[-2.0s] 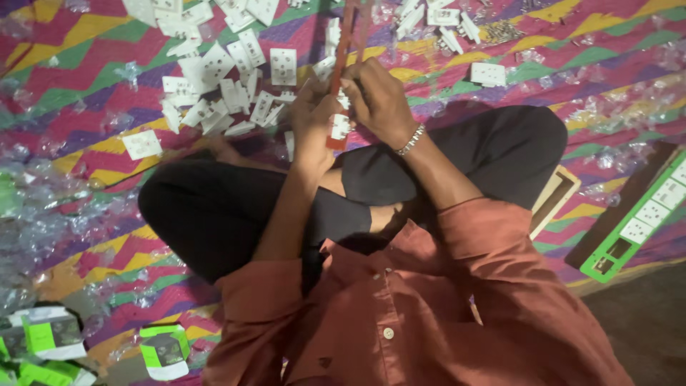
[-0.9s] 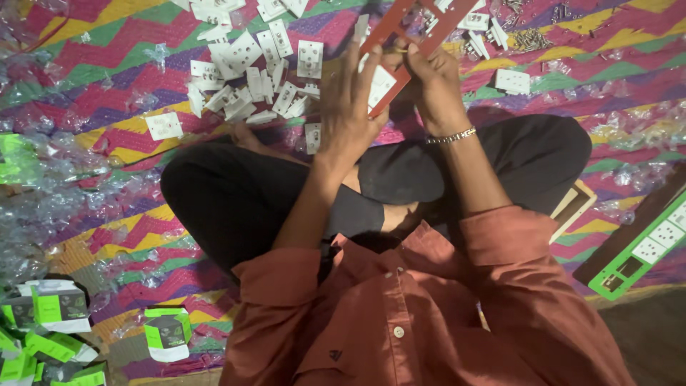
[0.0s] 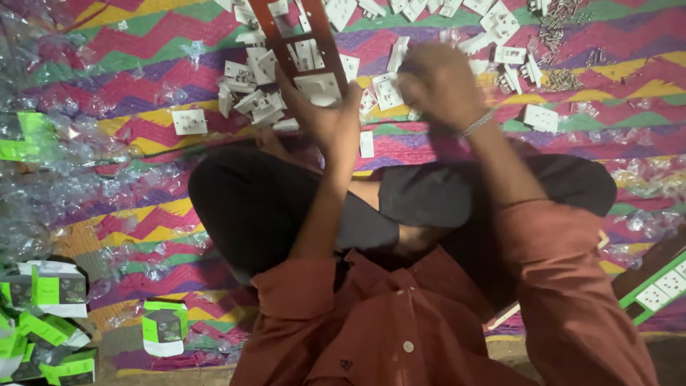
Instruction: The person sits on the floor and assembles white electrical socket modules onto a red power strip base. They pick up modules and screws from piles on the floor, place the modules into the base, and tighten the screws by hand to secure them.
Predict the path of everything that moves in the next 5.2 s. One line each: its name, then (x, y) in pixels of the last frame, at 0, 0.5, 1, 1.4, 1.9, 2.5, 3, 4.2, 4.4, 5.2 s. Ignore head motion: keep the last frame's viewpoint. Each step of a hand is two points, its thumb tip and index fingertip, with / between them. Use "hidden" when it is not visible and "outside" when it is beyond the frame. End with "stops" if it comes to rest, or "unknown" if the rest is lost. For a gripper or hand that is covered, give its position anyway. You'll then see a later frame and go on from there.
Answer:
red power strip faceplate: (295, 27) (405, 44) (467, 190) (384, 169) (334, 119) (280, 26) outside (367, 0) (367, 20) (417, 110)
white socket module: (387, 91) (486, 65) (482, 234) (380, 176) (318, 126) (274, 32) (266, 16) (337, 20) (338, 41) (390, 125)
left hand: (353, 89)/(283, 71) (383, 99)/(346, 66) (395, 202)/(445, 175) (343, 171)/(377, 151) (297, 137)/(305, 100) (291, 80)/(260, 42) (287, 72)/(247, 28) (328, 84)/(310, 21) (327, 101)/(312, 40) (374, 168)/(373, 126)
right hand: (401, 84)/(407, 63) (487, 60)/(482, 39) (491, 235)/(490, 214) (380, 164)/(380, 148) (375, 87)/(378, 79) (509, 64)/(511, 59) (492, 49)/(499, 46) outside outside (422, 111)/(417, 106)

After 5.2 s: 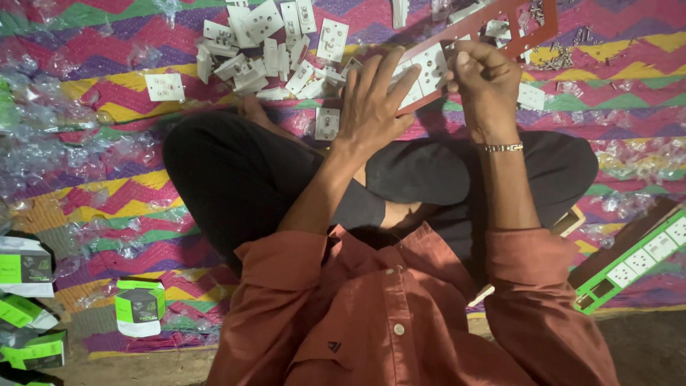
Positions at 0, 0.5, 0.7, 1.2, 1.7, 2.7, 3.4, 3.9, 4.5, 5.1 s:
red power strip faceplate: (459, 54) (472, 69) (476, 73) (484, 90) (438, 111) (409, 108) (398, 74) (408, 44) (408, 59) (425, 71)
white socket module: (431, 69) (445, 83) (449, 87) (458, 104) (416, 123) (388, 120) (372, 85) (383, 59) (384, 74) (394, 85)
left hand: (408, 114)/(416, 68) (421, 126)/(431, 82) (429, 131)/(438, 86) (432, 143)/(443, 104) (392, 151)/(399, 125) (369, 148)/(371, 121) (358, 130)/(361, 96) (366, 107)/(372, 67) (365, 116)/(371, 79) (375, 133)/(384, 93)
right hand: (464, 55)/(459, 49) (458, 80)/(460, 78) (458, 84)/(463, 78) (498, 98)/(492, 104) (435, 130)/(435, 130) (407, 123)/(410, 121) (378, 95)/(379, 93) (400, 67)/(395, 59) (396, 71)/(395, 67) (392, 81)/(406, 64)

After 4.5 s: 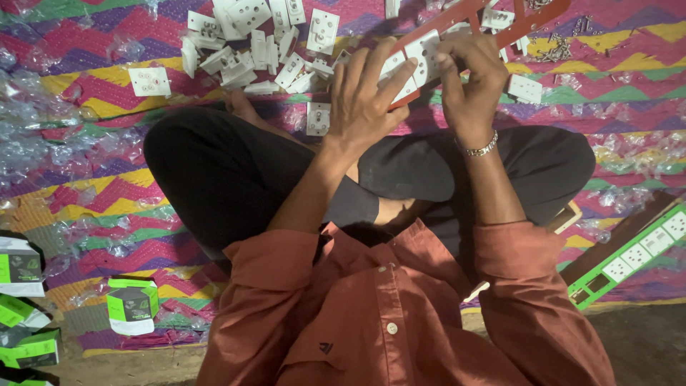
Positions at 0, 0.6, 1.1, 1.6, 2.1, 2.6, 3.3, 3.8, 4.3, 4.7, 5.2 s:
red power strip faceplate: (454, 39) (474, 52) outside outside (400, 39) (443, 90) (453, 116) (443, 88) (443, 103) (443, 103) (439, 83)
white socket module: (426, 56) (437, 69) (427, 67) outside (398, 84) (431, 124) (439, 149) (432, 121) (434, 129) (433, 130) (430, 110)
left hand: (400, 104)/(413, 62) (411, 123)/(428, 78) (409, 142)/(406, 47) (316, 52)/(318, 11) (399, 145)/(409, 111) (411, 170)/(438, 147) (420, 188)/(442, 166) (414, 154)/(436, 155) (413, 161)/(438, 159) (412, 160)/(437, 154) (409, 137)/(435, 133)
right hand: (441, 52)/(441, 48) (437, 64)/(456, 44) (616, 69)/(679, 41) outside (601, 42)/(617, 62) (532, 106)/(527, 105) (465, 156)/(459, 162) (470, 145)/(475, 142) (463, 157)/(471, 146) (465, 158)/(471, 146) (462, 133)/(467, 124)

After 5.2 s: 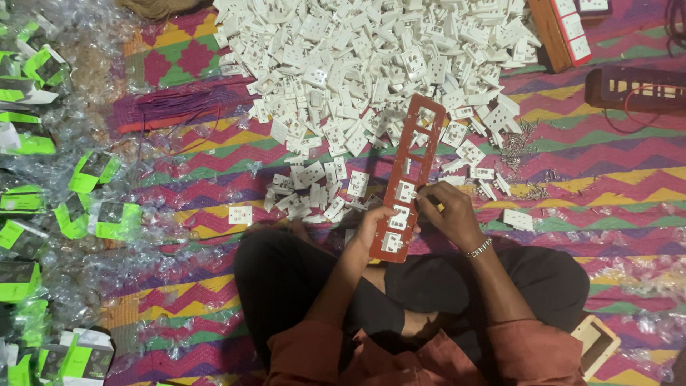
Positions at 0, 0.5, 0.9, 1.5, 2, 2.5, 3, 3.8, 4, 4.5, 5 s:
red power strip faceplate: (408, 175) (399, 175) (390, 175) (383, 173) (376, 174) (378, 172) (377, 180) (381, 201) (382, 206) (392, 213) (402, 217)
white socket module: (405, 192) (397, 190) (388, 191) (383, 186) (378, 188) (379, 188) (380, 199) (385, 219) (386, 224) (392, 233) (398, 237)
left hand: (391, 210)/(412, 209) (384, 209)/(404, 205) (380, 200)/(396, 204) (382, 198)/(386, 193) (381, 196)/(378, 189) (386, 196)/(385, 188) (387, 209)/(384, 196) (392, 229)/(390, 217) (392, 234)/(392, 225) (398, 243)/(398, 234) (401, 244)/(397, 244)
right hand: (419, 199)/(423, 194) (412, 196)/(413, 189) (400, 195)/(401, 191) (392, 191)/(396, 187) (390, 190)/(389, 184) (388, 188)/(389, 182) (396, 205)/(395, 198) (400, 228)/(399, 218) (401, 232)/(400, 227) (405, 241)/(406, 236) (410, 243)/(413, 239)

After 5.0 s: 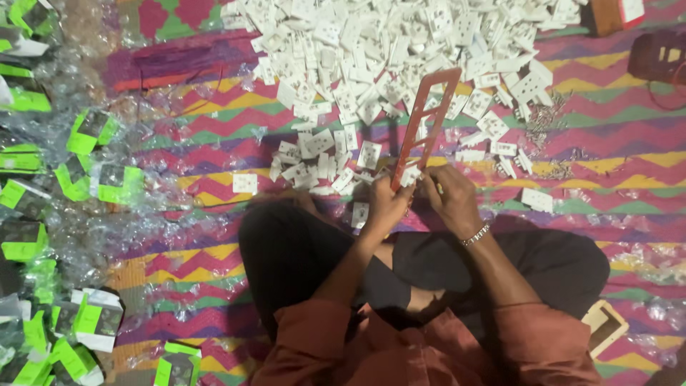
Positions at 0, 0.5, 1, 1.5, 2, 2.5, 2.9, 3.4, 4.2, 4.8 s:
red power strip faceplate: (416, 153) (419, 159) (415, 150) (408, 150) (408, 142) (404, 135) (409, 148) (413, 146) (416, 150) (419, 156)
white socket module: (411, 175) (413, 181) (410, 175) (409, 172) (409, 165) (405, 157) (409, 169) (411, 169) (413, 172) (414, 176)
left hand: (413, 183)/(409, 183) (415, 189)/(407, 191) (414, 185)/(413, 179) (418, 179)/(414, 161) (418, 170)/(415, 156) (414, 165)/(408, 150) (416, 177)/(413, 160) (416, 176)/(414, 159) (419, 174)/(415, 166) (418, 178)/(414, 167)
right hand: (424, 177)/(428, 173) (430, 181)/(431, 184) (428, 178)/(432, 169) (424, 176)/(427, 166) (426, 168)/(430, 161) (426, 161)/(429, 154) (426, 172)/(429, 164) (428, 175)/(430, 164) (427, 170)/(428, 168) (428, 170)/(421, 179)

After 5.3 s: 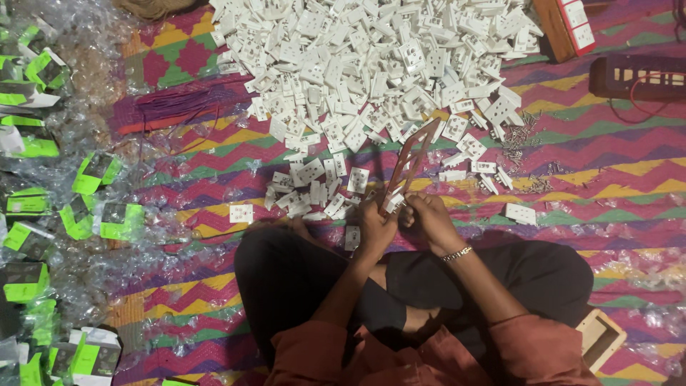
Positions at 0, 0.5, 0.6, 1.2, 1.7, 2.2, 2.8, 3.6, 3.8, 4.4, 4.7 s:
red power strip faceplate: (401, 182) (403, 184) (404, 185) (394, 184) (414, 237) (403, 239) (431, 262) (437, 271) (437, 268) (437, 288) (425, 281)
white socket module: (394, 200) (398, 202) (398, 204) (394, 207) (415, 257) (408, 261) (433, 281) (437, 293) (437, 290) (442, 307) (429, 301)
left hand: (396, 204)/(396, 195) (401, 205)/(400, 193) (404, 206)/(401, 195) (406, 218)/(396, 204) (424, 265)/(414, 261) (420, 271)/(400, 257) (440, 289)/(432, 291) (447, 301)/(440, 294) (446, 303)/(432, 283) (429, 306)/(447, 300) (416, 292)/(438, 296)
right hand: (408, 195)/(406, 208) (412, 196)/(410, 205) (413, 201)/(412, 200) (415, 217)/(416, 210) (441, 277)/(444, 270) (432, 299)/(435, 295) (459, 305)/(462, 300) (462, 301)/(457, 296) (469, 306)/(463, 296) (454, 311)/(448, 308) (452, 318)/(447, 316)

